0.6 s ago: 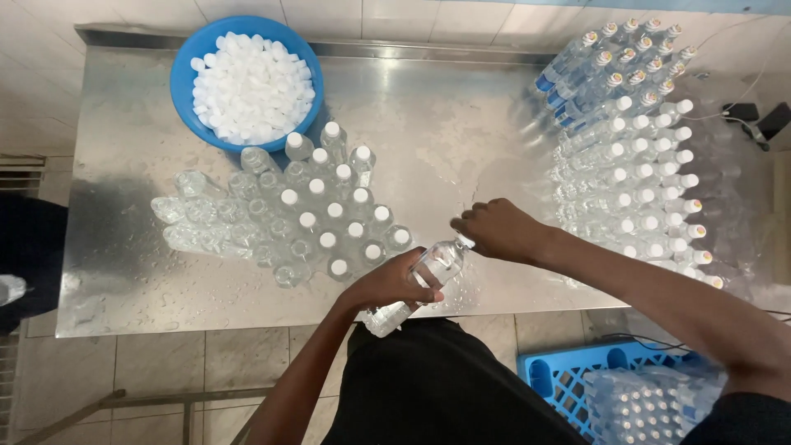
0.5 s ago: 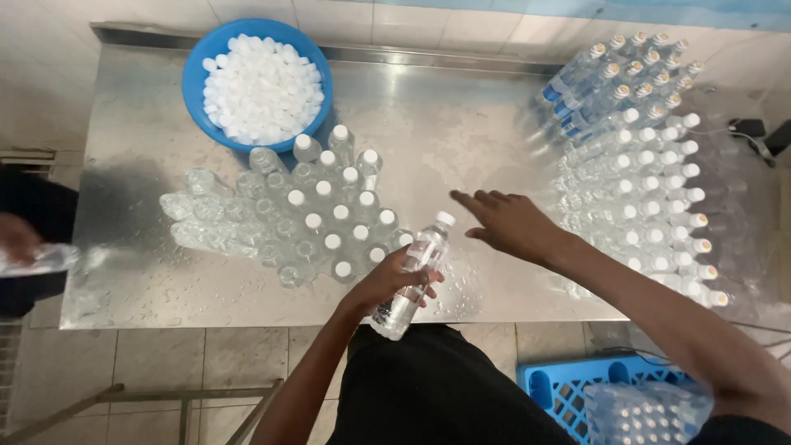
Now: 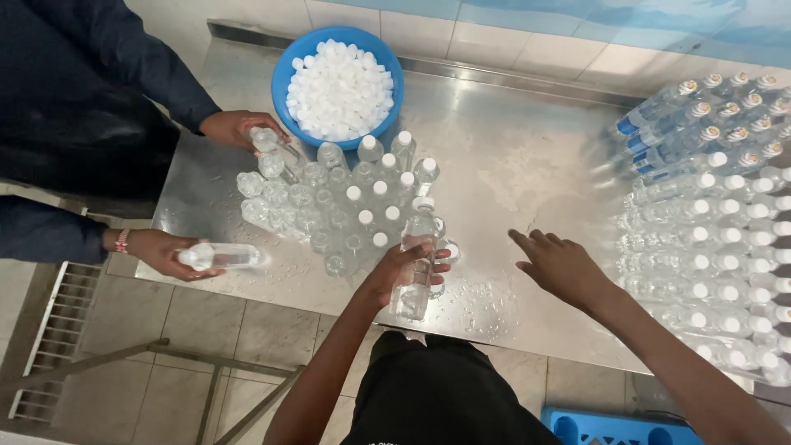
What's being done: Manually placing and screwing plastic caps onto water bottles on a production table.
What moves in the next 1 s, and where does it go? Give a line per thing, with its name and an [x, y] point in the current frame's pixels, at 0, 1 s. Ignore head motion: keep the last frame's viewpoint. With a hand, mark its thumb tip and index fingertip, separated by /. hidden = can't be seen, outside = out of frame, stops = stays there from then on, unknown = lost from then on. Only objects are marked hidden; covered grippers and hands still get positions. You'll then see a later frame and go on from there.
clear water bottle with white cap: [417, 260] [475, 327]
left hand: [430, 245]/[437, 242] [507, 328]/[516, 335]
right hand: [521, 265]/[513, 235] [553, 312]/[545, 281]

